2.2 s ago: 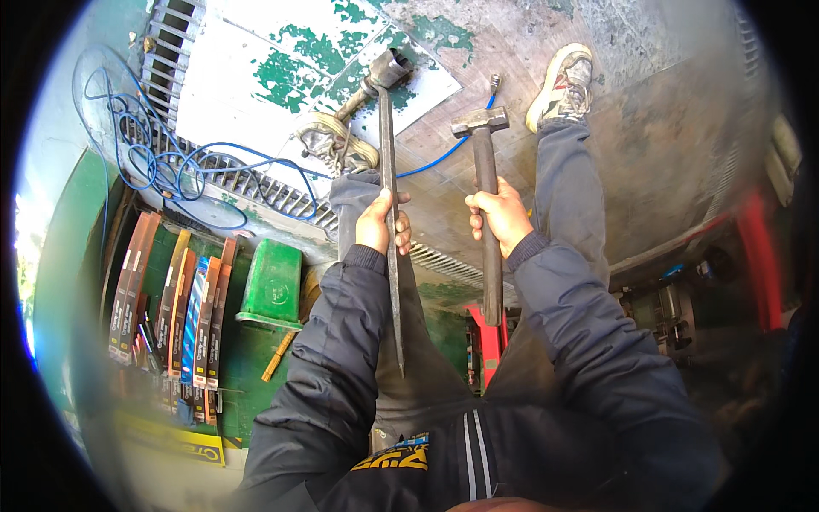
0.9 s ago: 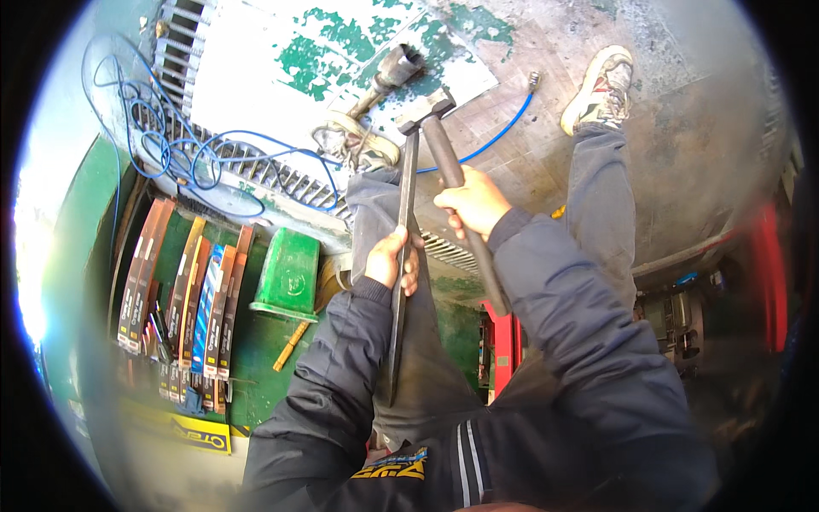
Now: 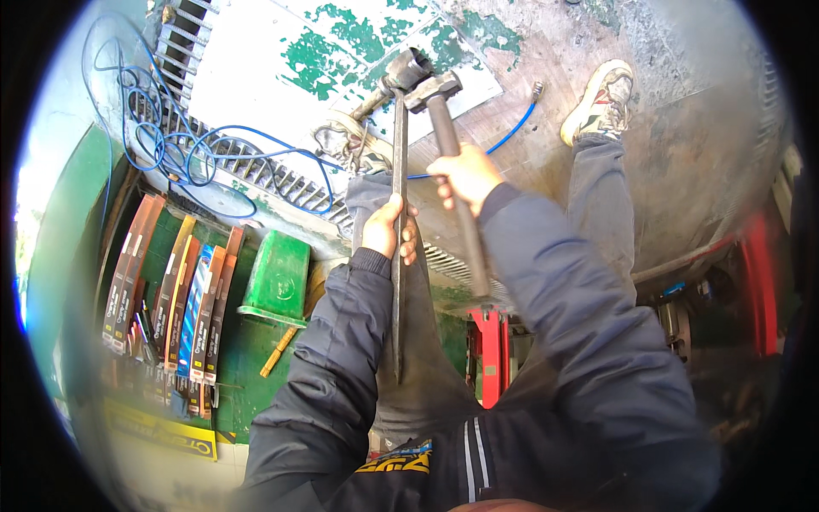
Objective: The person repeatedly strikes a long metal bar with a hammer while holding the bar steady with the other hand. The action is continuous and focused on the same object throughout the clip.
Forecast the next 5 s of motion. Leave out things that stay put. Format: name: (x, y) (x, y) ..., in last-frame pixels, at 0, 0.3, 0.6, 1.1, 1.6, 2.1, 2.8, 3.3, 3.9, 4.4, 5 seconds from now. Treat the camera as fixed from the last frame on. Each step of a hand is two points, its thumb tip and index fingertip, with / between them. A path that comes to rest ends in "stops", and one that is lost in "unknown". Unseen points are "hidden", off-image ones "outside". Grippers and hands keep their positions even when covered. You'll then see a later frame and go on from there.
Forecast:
long steel pry bar: (399, 230) (401, 229) (400, 244) (398, 232) (390, 231) (385, 258) (387, 231) (384, 231) (375, 229) (384, 244) (368, 231)
sledge hammer: (456, 173) (682, 134) (445, 179) (508, 162) (546, 137) (449, 212) (410, 182) (429, 176) (600, 127) (467, 219) (437, 170)
left hand: (394, 194)/(414, 212) (396, 194)/(415, 214) (399, 202)/(413, 221) (394, 200)/(409, 216) (387, 201)/(400, 217) (376, 218)/(395, 235) (383, 204)/(393, 219) (385, 207)/(390, 221) (376, 205)/(380, 217) (384, 218)/(388, 232) (367, 206)/(374, 219)
right hand: (434, 164)/(440, 163) (673, 75)/(669, 81) (431, 185)/(439, 176) (485, 159)/(493, 153) (528, 138)/(534, 138) (434, 216)/(439, 211) (394, 183)/(403, 176) (410, 178)/(419, 174) (586, 89)/(590, 99) (454, 221)/(461, 216) (418, 175)/(427, 168)

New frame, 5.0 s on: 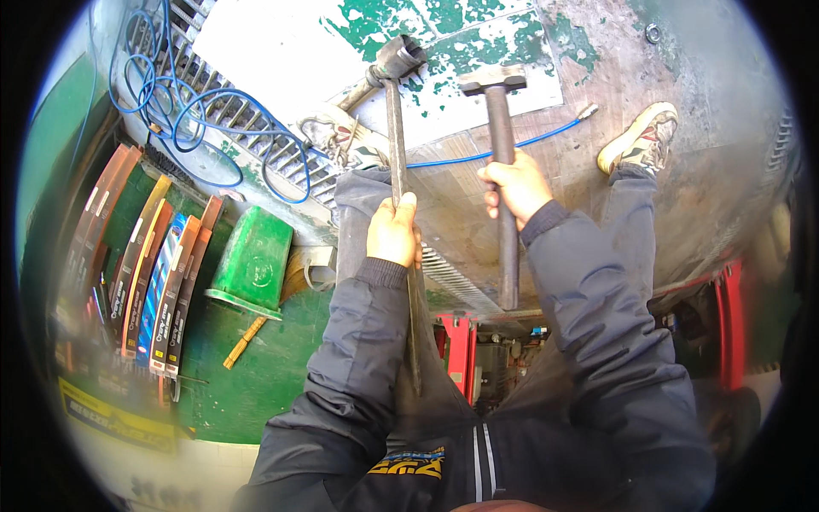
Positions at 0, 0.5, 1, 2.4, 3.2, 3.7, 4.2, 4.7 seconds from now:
long steel pry bar: (404, 227) (399, 228) (395, 232) (447, 224) (527, 230) (520, 198) (519, 184) (518, 189)
sledge hammer: (504, 170) (566, 133) (472, 168) (587, 51) (587, 51) (584, 65) (629, 139) (779, 230)
drive axle shaft with CV joint: (363, 87) (363, 87) (363, 87) (418, 58) (426, 37) stops
left hand: (409, 196)/(413, 213) (406, 197)/(407, 210) (402, 204)/(403, 216) (462, 214)/(455, 228) (528, 177)/(535, 208) (530, 167)/(525, 192) (526, 149)/(523, 172) (525, 144)/(521, 169)
right hand: (481, 172)/(490, 166) (539, 130)/(544, 132) (456, 172)/(460, 172) (495, 20)/(506, 21) (592, 97)/(601, 89) (568, 71)/(572, 62) (595, 129)/(596, 131) (783, 175)/(776, 185)

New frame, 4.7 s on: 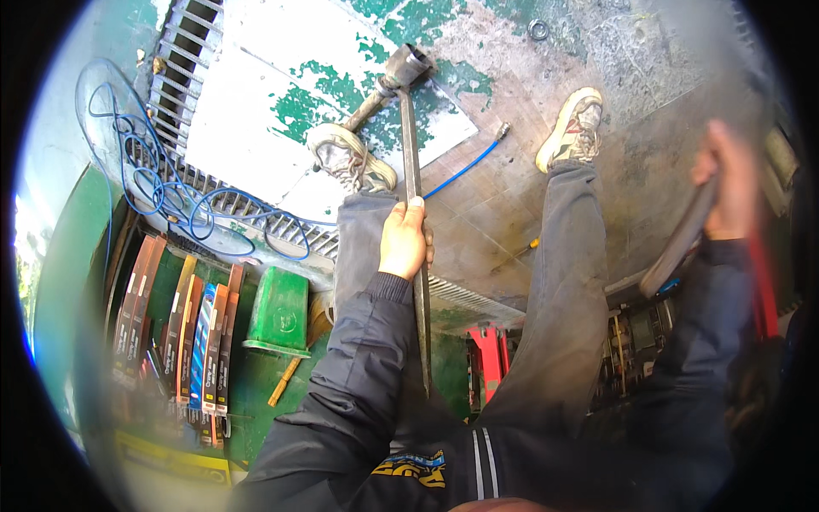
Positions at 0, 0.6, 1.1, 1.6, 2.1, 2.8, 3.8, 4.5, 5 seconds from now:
long steel pry bar: (418, 232) (425, 244) (399, 236) (386, 233) (382, 237) (390, 247) (377, 239) (367, 243) (361, 240)
sledge hammer: (708, 189) (523, 203) (484, 171) (423, 180) (716, 85) (502, 173) (570, 125) (430, 172) (415, 163)
left hand: (415, 197)/(420, 215) (425, 219)/(428, 234) (394, 211)/(404, 225) (379, 204)/(390, 218) (376, 202)/(387, 217) (385, 215)/(393, 229) (372, 203)/(382, 217) (359, 212)/(368, 224) (352, 208)/(362, 219)
right hand: (700, 122)/(698, 137) (507, 202)/(517, 198) (464, 175)/(473, 170) (408, 180)/(421, 174) outside (485, 173)/(497, 169) (565, 59)/(566, 68) (420, 175)/(429, 170) (410, 167)/(421, 165)

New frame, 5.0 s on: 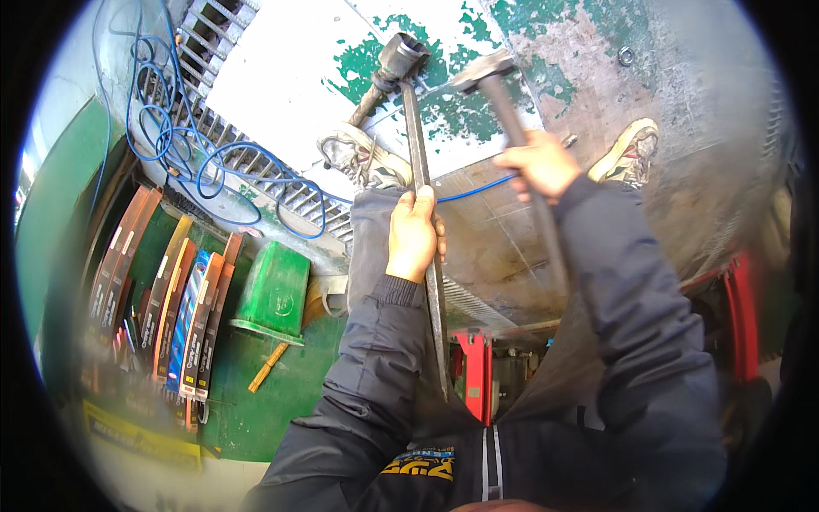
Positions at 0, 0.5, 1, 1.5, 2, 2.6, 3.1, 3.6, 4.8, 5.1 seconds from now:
long steel pry bar: (427, 228) (419, 243) (409, 243) (382, 237) (377, 236) (382, 246) (373, 251) (375, 247) (366, 243) (362, 244)
sledge hammer: (522, 154) (477, 177) (555, 172) (431, 157) (461, 156) (498, 156) (414, 174) (475, 138) (468, 136) (475, 162)
left hand: (425, 188)/(430, 203) (419, 194)/(426, 210) (406, 207)/(414, 221) (378, 197)/(388, 212) (372, 195)/(382, 208) (374, 204)/(386, 218) (366, 202)/(376, 215) (371, 203)/(380, 216) (357, 197)/(369, 212) (354, 198)/(366, 213)
right hand: (506, 157)/(514, 157) (493, 161)/(494, 164) (532, 167)/(541, 165) (421, 166)/(433, 162) unknown

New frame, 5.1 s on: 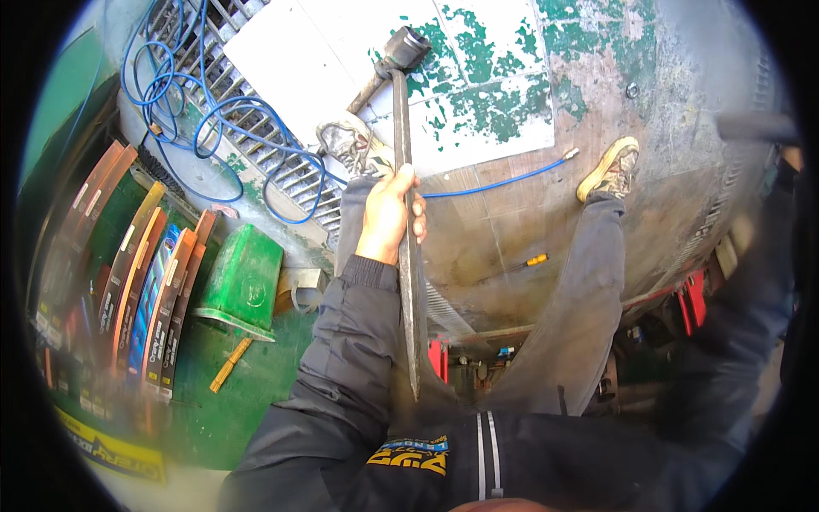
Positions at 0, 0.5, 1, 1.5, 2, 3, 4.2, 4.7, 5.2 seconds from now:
long steel pry bar: (407, 218) (420, 233) (431, 238) (434, 234) (475, 247) (531, 275) (514, 208) (518, 209) (509, 226)
sledge hammer: (525, 153) (512, 185) (560, 101) (461, 159) (461, 159) (607, 149) (569, 153) (773, 175) (588, 198)
drive axle shaft with CV joint: (374, 84) (374, 84) (374, 84) (347, 101) (438, 83) (407, 81) stops
left hand: (407, 168)/(414, 186) (421, 198)/(427, 212) (432, 198)/(439, 210) (436, 200)/(440, 214) (490, 218)/(482, 229) (542, 223)/(536, 238) (523, 171)/(520, 183) (527, 166)/(520, 180) (516, 191)/(512, 201)

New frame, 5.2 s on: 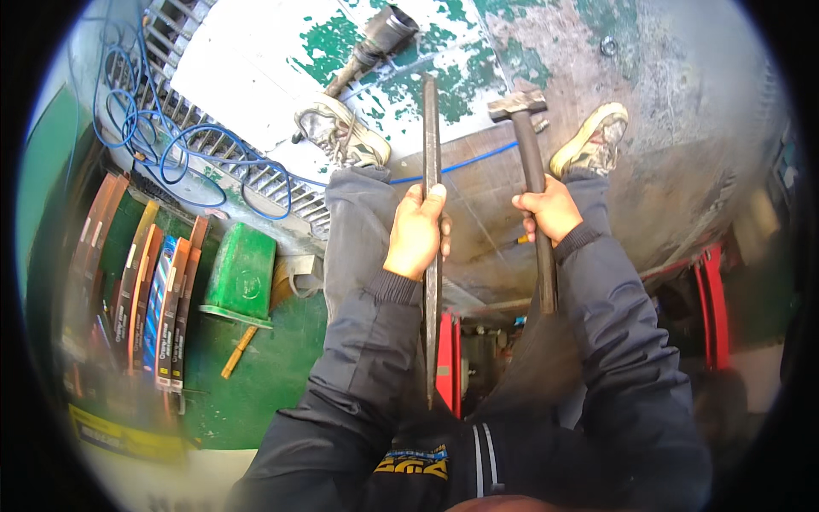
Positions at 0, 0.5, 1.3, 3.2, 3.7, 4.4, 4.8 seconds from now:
long steel pry bar: (434, 228) (400, 223) (396, 212) (378, 219) (377, 216) (381, 229) (374, 219)
sledge hammer: (536, 189) (502, 154) (447, 140) (412, 143) (430, 121) (471, 166) (444, 145)
left hand: (438, 188)/(441, 198) (401, 181)/(407, 193) (394, 171)/(402, 183) (376, 177)/(383, 184) (370, 173)/(380, 183) (375, 186)/(383, 199) (372, 176)/(376, 189)
right hand: (520, 196)/(526, 191) (484, 166)/(494, 157) (440, 155)/(450, 147) (403, 160)/(419, 149) (463, 130)/(475, 124) (469, 176)/(477, 168) (439, 160)/(449, 151)

